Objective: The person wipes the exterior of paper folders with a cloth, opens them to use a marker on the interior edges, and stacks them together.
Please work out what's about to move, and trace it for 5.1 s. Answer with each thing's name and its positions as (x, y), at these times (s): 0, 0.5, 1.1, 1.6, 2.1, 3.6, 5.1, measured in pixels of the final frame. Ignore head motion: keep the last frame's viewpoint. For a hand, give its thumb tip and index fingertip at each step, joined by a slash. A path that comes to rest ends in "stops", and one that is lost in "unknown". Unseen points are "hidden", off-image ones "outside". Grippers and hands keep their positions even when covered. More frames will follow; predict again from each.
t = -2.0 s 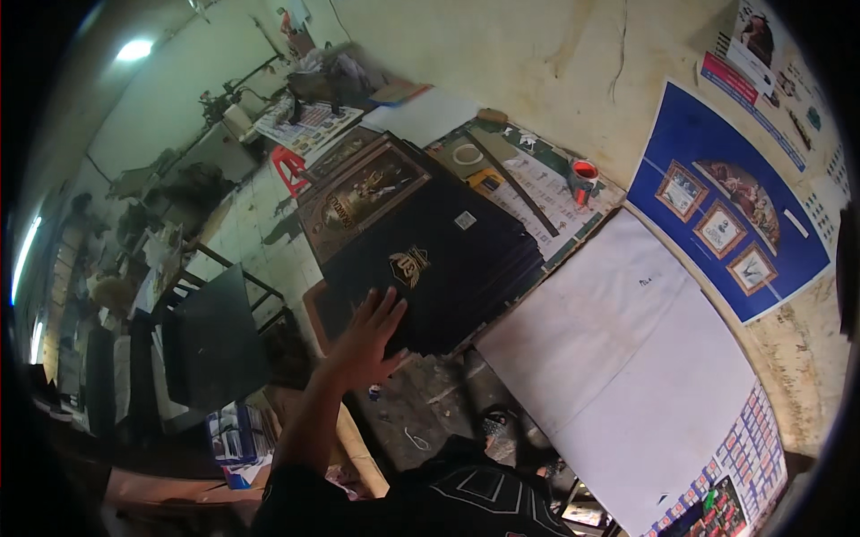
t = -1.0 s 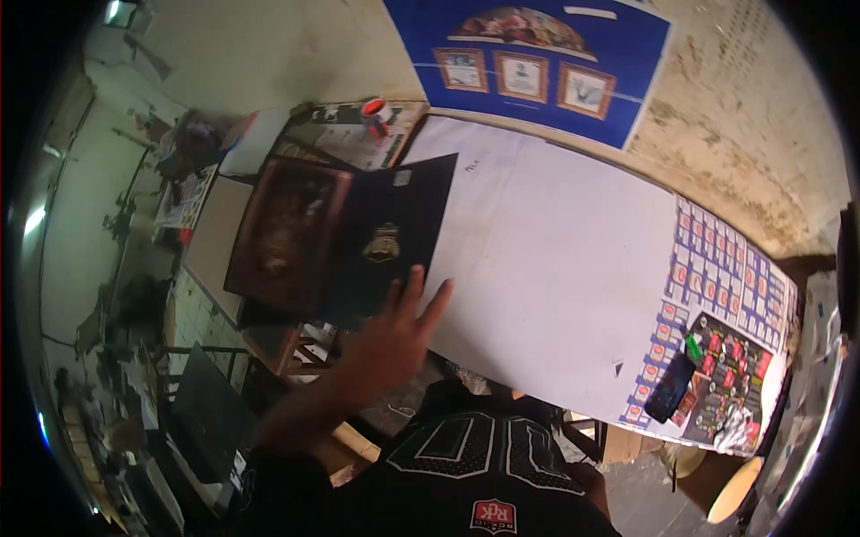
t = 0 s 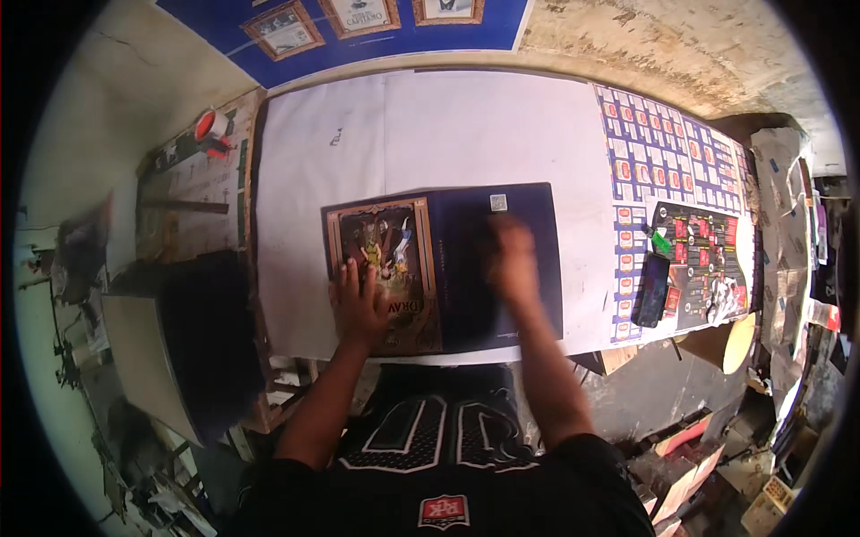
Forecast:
small dark cloth: (500, 239) (432, 216) (383, 230) (416, 278) (504, 215) (514, 222) (532, 193)
left hand: (386, 290)/(370, 262) (382, 297)/(363, 267) (360, 305)/(335, 280) (346, 312)/(323, 279) (347, 298)/(325, 271) (342, 292)/(326, 269) (329, 296)/(329, 277)
right hand: (489, 248)/(495, 223) (443, 227)/(442, 198) (391, 244)/(381, 214) (426, 281)/(427, 253) (490, 230)/(499, 205) (484, 224)/(498, 199) (509, 205)/(520, 181)

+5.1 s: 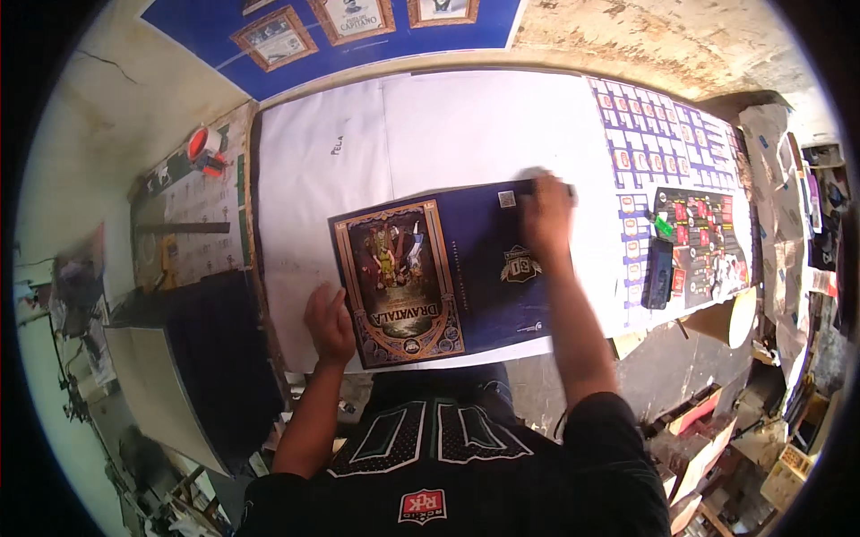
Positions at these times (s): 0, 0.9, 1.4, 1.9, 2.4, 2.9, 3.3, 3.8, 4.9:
navy folder with ornate cover: (454, 275) (458, 269) (460, 215) (459, 259) (466, 253) (467, 252) (461, 138) (398, 129) (400, 130)
navy folder with ornate cover: (150, 389) (150, 389) (150, 389) (150, 389) (150, 389) (150, 389) (150, 389) (150, 389) (161, 403)
small dark cloth: (540, 188) (567, 283) (618, 214) (637, 334) (606, 380) (612, 373) (626, 380) hidden (240, 401)
left hand: (345, 306)/(343, 286) (345, 284)/(342, 271) (310, 284)/(306, 274) (346, 300)/(350, 300) (351, 300)/(361, 295) (373, 294)/(375, 291) (294, 133)/(290, 124) (303, 111)/(278, 106) (255, 439)/(234, 439)
right hand: (519, 202)/(528, 178) (565, 270)/(578, 251) (607, 232)/(609, 213) (638, 319)/(644, 308) (607, 360)/(612, 350) (615, 354)/(618, 345) (632, 358)/(633, 350) (647, 370)/(650, 372) (243, 394)/(216, 401)

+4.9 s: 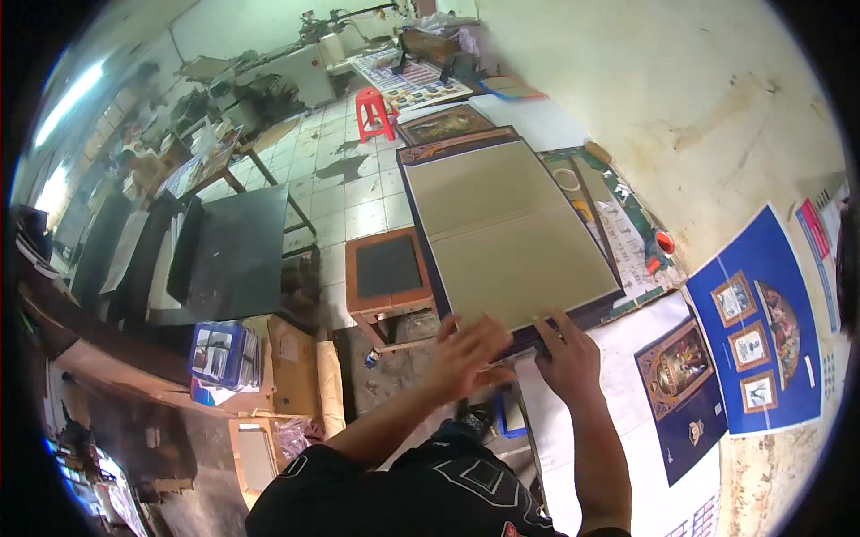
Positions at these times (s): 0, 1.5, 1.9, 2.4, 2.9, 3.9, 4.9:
navy folder with ornate cover: (500, 226) (583, 481) (584, 483) (582, 480) (583, 482) (587, 477) (587, 485)
small dark cloth: (544, 345) (546, 456) (561, 442) (537, 499) (586, 534) (564, 412) (533, 466)
left hand: (497, 355)/(503, 336) (542, 429)/(540, 434) (535, 433)/(528, 432) (533, 427)/(530, 430) (535, 428)/(529, 429) (527, 418)/(522, 423) (536, 430)/(538, 431)
right hand: (547, 346)/(544, 319) (558, 483)/(573, 477) (570, 470)/(592, 464) (530, 501)/(551, 497) (576, 519)/(595, 523) (553, 422)/(570, 406) (523, 482)/(550, 477)

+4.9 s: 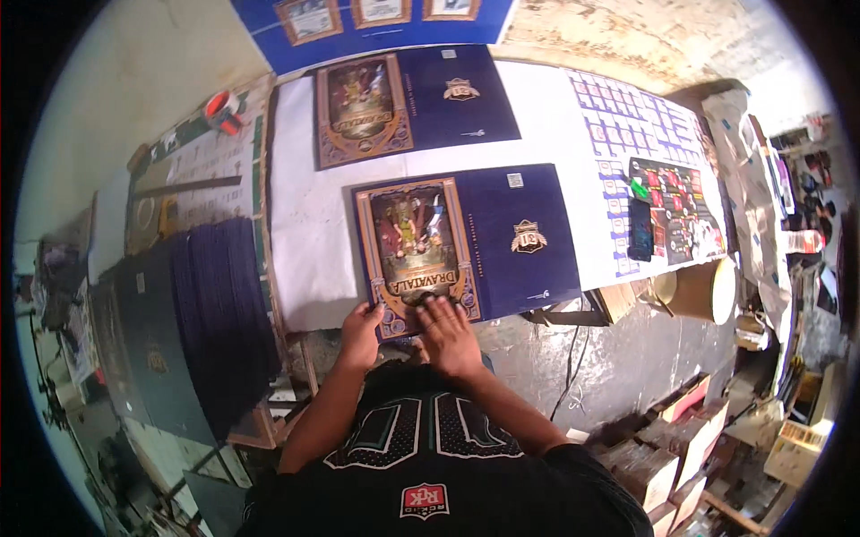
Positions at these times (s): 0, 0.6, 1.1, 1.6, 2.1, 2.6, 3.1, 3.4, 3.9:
navy folder with ornate cover: (470, 248) (462, 253) (453, 249) (472, 243) (441, 136) (405, 94) stops
navy folder with ornate cover: (134, 342) (134, 342) (134, 342) (134, 342) (134, 342) (134, 342) (128, 367) (154, 372) (378, 269)
small dark cloth: (427, 309) (541, 194) (508, 297) (575, 223) (596, 115) (458, 204) (414, 160) (301, 313) (552, 254)
left hand: (381, 303)/(384, 297) (372, 305)/(373, 301) (366, 303)/(365, 297) (379, 300)/(378, 280) (291, 174)/(290, 160) (323, 320)/(309, 311) (230, 414)/(197, 410) (288, 409)/(264, 394) (358, 388)/(353, 369)
right hand: (447, 322)/(447, 290) (521, 201)/(534, 179) (492, 318)/(504, 294) (569, 224)/(579, 209) (589, 132)/(586, 118) (448, 183)/(439, 188) (394, 136)/(390, 147) (272, 287)/(277, 299) (520, 257)/(520, 257)

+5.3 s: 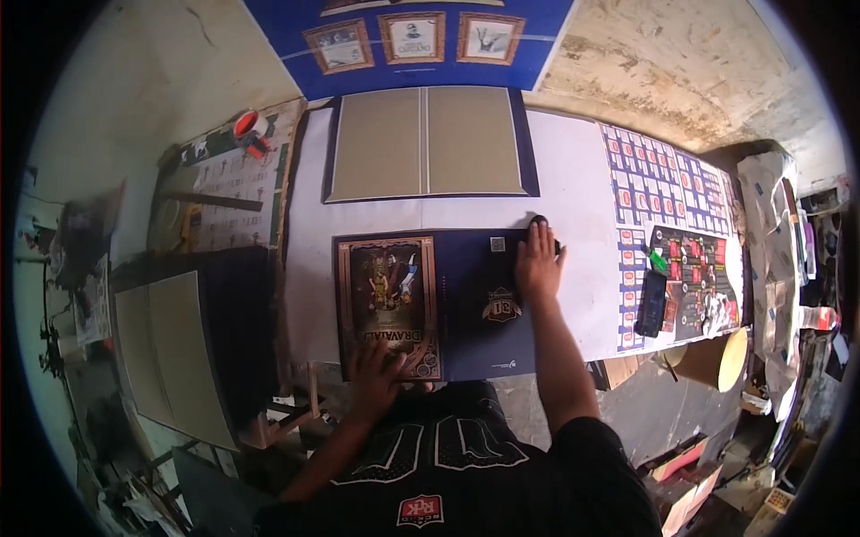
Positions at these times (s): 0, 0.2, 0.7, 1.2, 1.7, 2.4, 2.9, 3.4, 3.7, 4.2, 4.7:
small dark cloth: (540, 231) (473, 264) (532, 231) (536, 243) (520, 236) (343, 263) (336, 264) (371, 275) (345, 341) (372, 355) (385, 360)
left hand: (396, 378)/(400, 352) (398, 377)/(401, 352) (400, 377)/(404, 352) (380, 380)/(388, 353) (375, 379)/(387, 353) (346, 372)/(352, 376) (354, 365)/(364, 369) (348, 369)/(358, 373) (345, 368)/(352, 374) (337, 365)/(345, 371) (337, 363)/(345, 367)
right hand: (486, 263)/(494, 238) (470, 268)/(477, 243) (509, 248)/(522, 227) (499, 259)/(526, 235) (479, 255)/(508, 228) (336, 295)/(337, 266) (331, 284)/(332, 256) (361, 287)/(365, 258) (349, 365)/(339, 339) (374, 375)/(372, 350) (380, 382)/(379, 353)

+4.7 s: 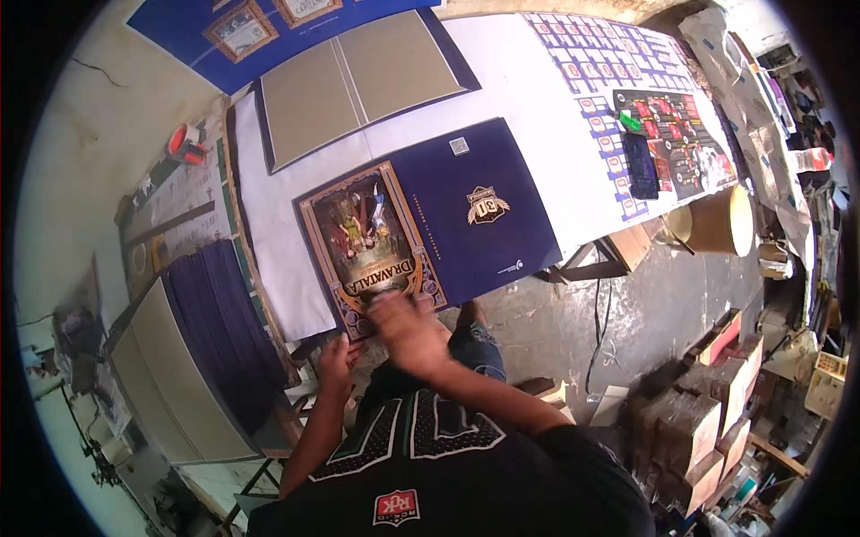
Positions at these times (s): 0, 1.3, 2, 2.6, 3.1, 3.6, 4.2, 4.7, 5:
navy folder with ornate cover: (423, 231) (425, 222) (438, 205) (351, 76) (335, 80) stops
navy folder with ornate cover: (164, 383) (164, 383) (164, 383) (164, 383) (196, 391) (233, 307) (414, 147) (432, 209) (435, 211)
small dark cloth: (386, 309) (434, 277) (560, 198) (482, 39) (345, 209) (462, 190) (585, 181) (536, 178) (447, 175)
left hand: (341, 332)/(351, 334) (335, 333)/(348, 325) (333, 306)/(334, 293) (242, 153)/(231, 161) (295, 439)/(257, 420) (287, 444)/(240, 429) (409, 233)/(375, 174) (428, 312)/(412, 279) (424, 316)/(415, 284)
right hand: (388, 334)/(377, 304) (435, 302)/(425, 270) (551, 193)/(557, 183) (469, 27)/(471, 32) (333, 223)/(318, 199) (425, 187)/(455, 79) (589, 149)/(574, 158) (520, 163)/(531, 170) (446, 189)/(437, 167)

